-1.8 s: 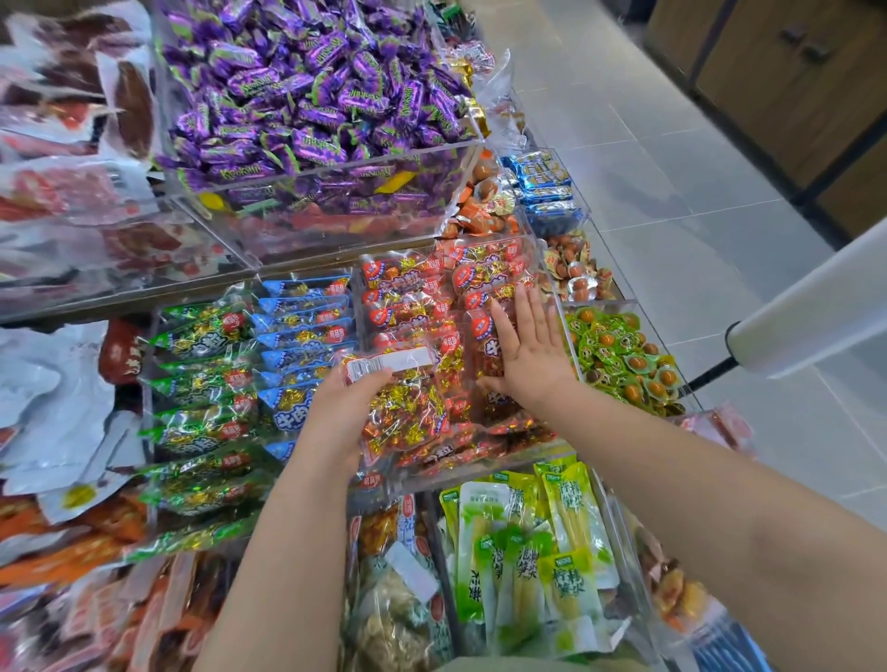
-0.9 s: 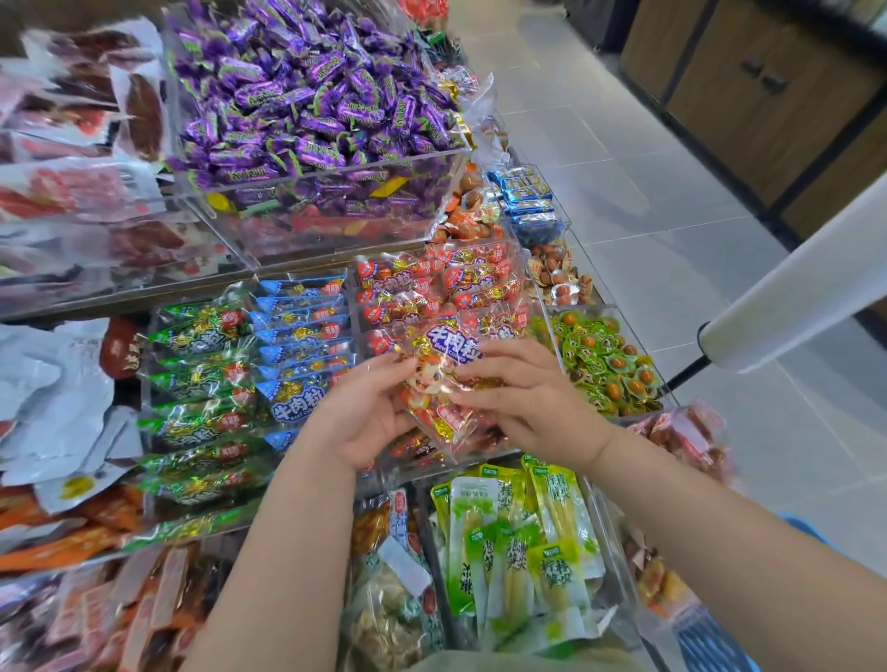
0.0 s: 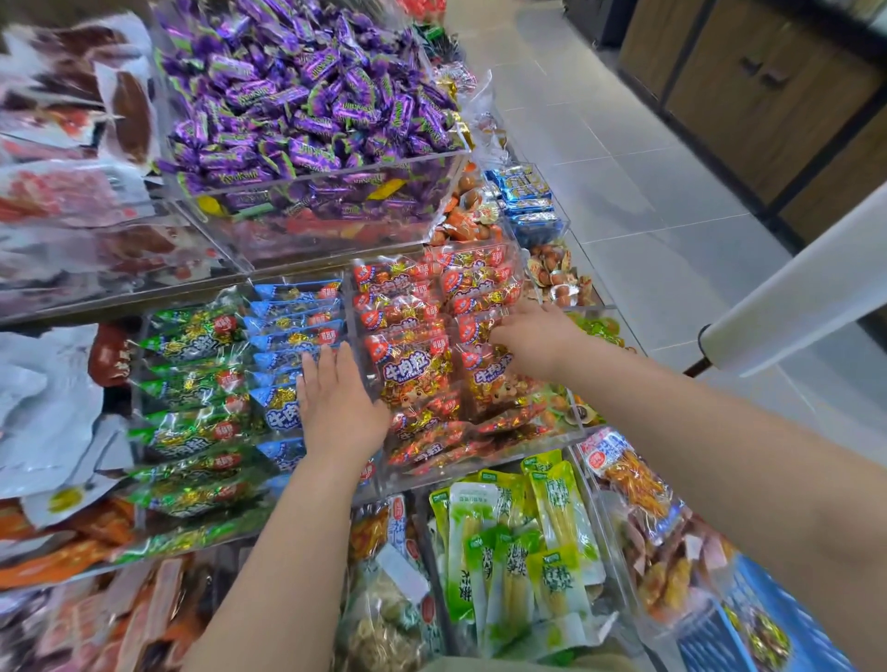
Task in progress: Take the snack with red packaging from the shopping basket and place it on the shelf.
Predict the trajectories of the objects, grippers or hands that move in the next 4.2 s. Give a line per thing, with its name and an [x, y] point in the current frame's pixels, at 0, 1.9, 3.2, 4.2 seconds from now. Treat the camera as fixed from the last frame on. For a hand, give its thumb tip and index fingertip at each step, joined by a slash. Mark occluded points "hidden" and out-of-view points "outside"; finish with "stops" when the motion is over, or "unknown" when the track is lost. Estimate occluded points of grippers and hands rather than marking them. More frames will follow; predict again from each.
red beef snack packet: hidden [700, 565] [700, 565] [719, 575]
left hand: [374, 394]/[336, 343] outside [774, 618]/[779, 621] [742, 577]/[743, 568]
right hand: [505, 362]/[489, 337] outside outside outside

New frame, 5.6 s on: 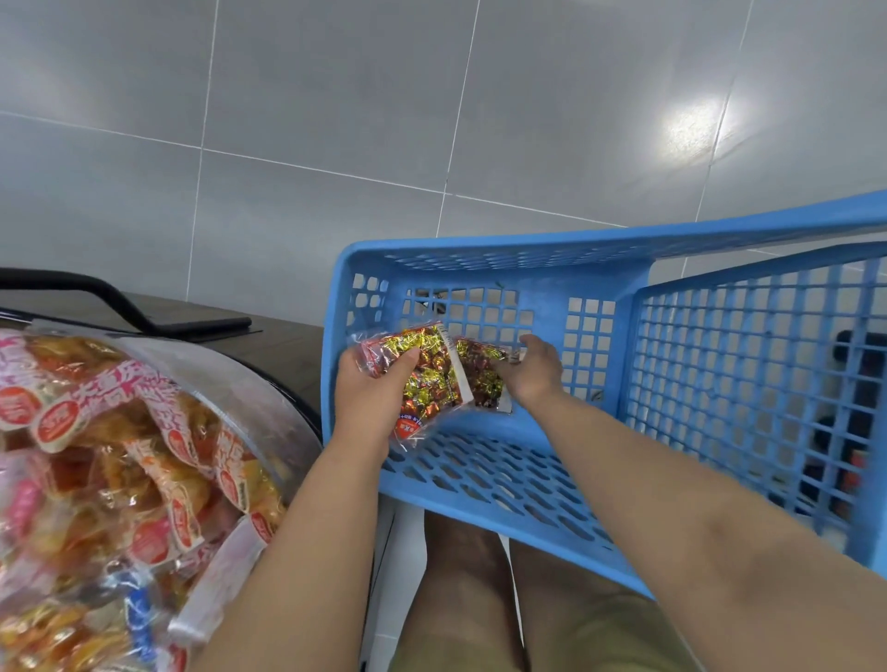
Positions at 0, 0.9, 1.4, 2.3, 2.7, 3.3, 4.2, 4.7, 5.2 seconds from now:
red beef snack packet: [451, 411] [451, 411] [451, 411] [473, 369] outside hidden hidden outside outside
red beef snack packet: [384, 359] [458, 377] [491, 359] [541, 357] [500, 393] hidden outside outside outside
red beef snack packet: [484, 374] [516, 358] [540, 358] [590, 358] [580, 370] outside hidden outside outside
red beef snack packet: [430, 377] [481, 377] [511, 366] [556, 360] [527, 363] hidden hidden hidden hidden
left hand: [415, 346]/[383, 341] [455, 322]/[462, 323] [453, 311]/[493, 333] [462, 366]/[457, 356] [356, 471]/[365, 440] unknown
right hand: [493, 359]/[520, 340] [528, 345]/[511, 342] [547, 345]/[517, 335] [609, 348]/[575, 345] [618, 398]/[553, 366] unknown

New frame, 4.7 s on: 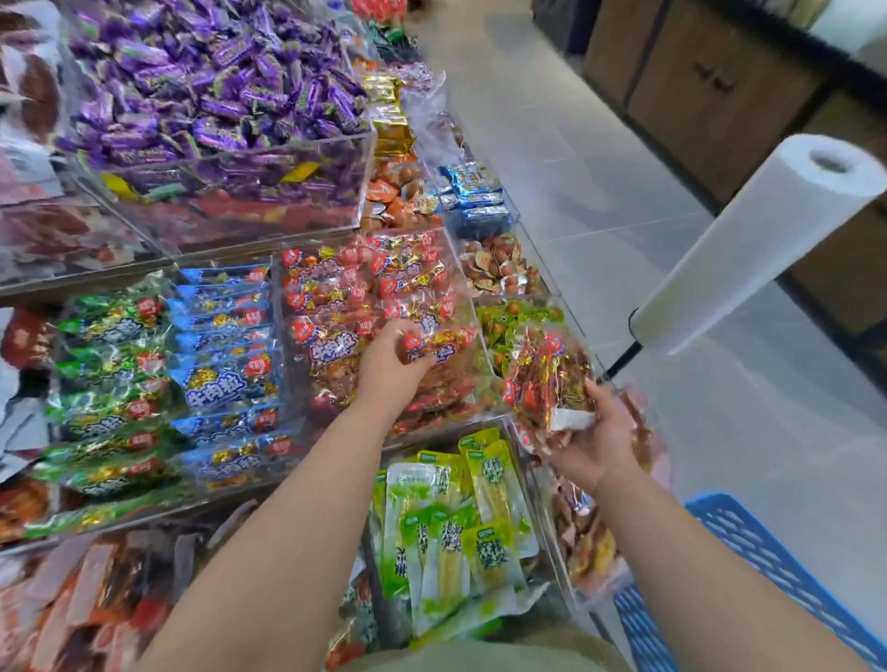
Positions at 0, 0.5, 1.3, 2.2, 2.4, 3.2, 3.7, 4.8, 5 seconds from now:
red beef snack packet: [441, 358] [443, 366] [421, 355] stops
red beef snack packet: [524, 381] [507, 379] [454, 379] [356, 415] [350, 434] [326, 360] [350, 362] hidden hidden
red beef snack packet: [565, 384] [544, 378] [498, 368] [437, 363] [429, 367] [477, 337] [453, 364] [407, 359] [396, 375]
red beef snack packet: hidden hidden hidden hidden hidden hidden [482, 339] [449, 339] [433, 340]
left hand: [438, 350]/[424, 334] [434, 370]/[412, 350] [389, 333]/[415, 349] [340, 412]/[339, 387] [352, 408]/[347, 384] [317, 353]/[305, 327] [343, 370]/[332, 357] [364, 325]/[358, 329] [364, 363]/[356, 347]
right hand: [570, 380]/[535, 377] [554, 373]/[526, 375] [514, 367]/[498, 348] [447, 363]/[434, 358] [440, 359]/[427, 354] [483, 336]/[473, 339] [465, 352]/[500, 319] [423, 347]/[455, 311] [424, 348]/[429, 323]

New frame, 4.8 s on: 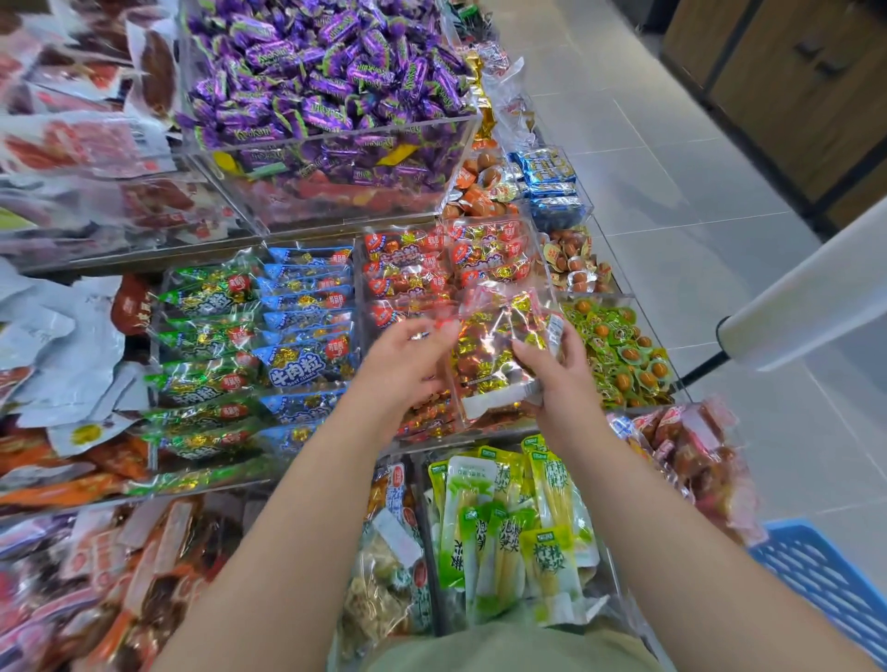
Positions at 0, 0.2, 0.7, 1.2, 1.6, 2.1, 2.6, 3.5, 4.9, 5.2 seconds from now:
red beef snack packet: [492, 358] [477, 373] [416, 355] [430, 395] [463, 337] [439, 353] [446, 391] [422, 368] hidden [417, 363]
red beef snack packet: [535, 339] [520, 339] [577, 343] [570, 348] [536, 356] [494, 366] [577, 348] [547, 372] [507, 324] [585, 314]
left hand: [457, 320]/[444, 322] [448, 357]/[438, 340] [395, 331]/[390, 324] [429, 372]/[424, 355] [432, 323]/[411, 313] [438, 315]/[435, 308] [445, 369]/[443, 355] [448, 412]/[433, 386] [462, 310]/[489, 309] [507, 365]/[503, 347]
right hand: [509, 346]/[543, 310] [510, 347]/[515, 321] [568, 339]/[593, 318] [550, 344]/[585, 295] [512, 338]/[512, 322] [456, 385]/[466, 321] [571, 328]/[585, 311] [537, 355]/[549, 332] [546, 341]/[545, 330] [594, 317]/[606, 301]

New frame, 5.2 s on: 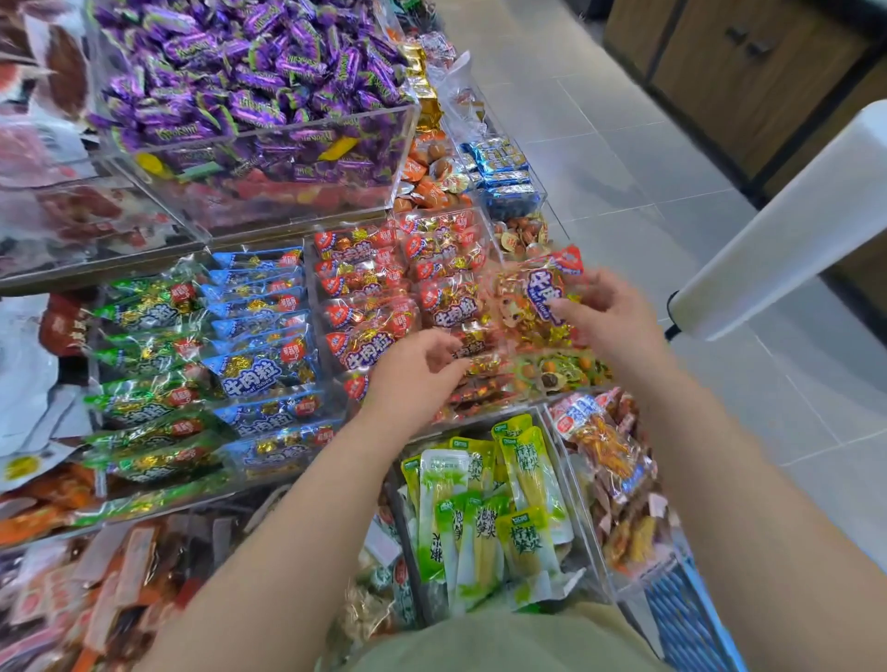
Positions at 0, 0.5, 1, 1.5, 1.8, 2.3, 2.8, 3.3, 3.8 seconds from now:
red beef snack packet: [541, 298] [525, 333] [464, 365] [470, 347] [466, 368] [467, 372] [482, 372] stops
red beef snack packet: hidden [427, 413] [427, 437] [400, 375] [393, 377] [391, 379] [390, 379] [369, 370] [369, 370]
left hand: [466, 355]/[461, 337] [467, 350]/[450, 351] [439, 401]/[383, 391] [424, 357]/[378, 320] [441, 398]/[401, 329] [428, 404]/[397, 301] [442, 369]/[406, 303] [485, 368]/[461, 337] [487, 366]/[462, 324]
right hand: [547, 300]/[556, 284] [531, 327]/[523, 309] [469, 344]/[446, 333] [500, 338]/[460, 305] [465, 399]/[465, 323] [451, 381]/[444, 329] [463, 310]/[471, 328] [480, 317]/[486, 325] [478, 305]/[471, 288]

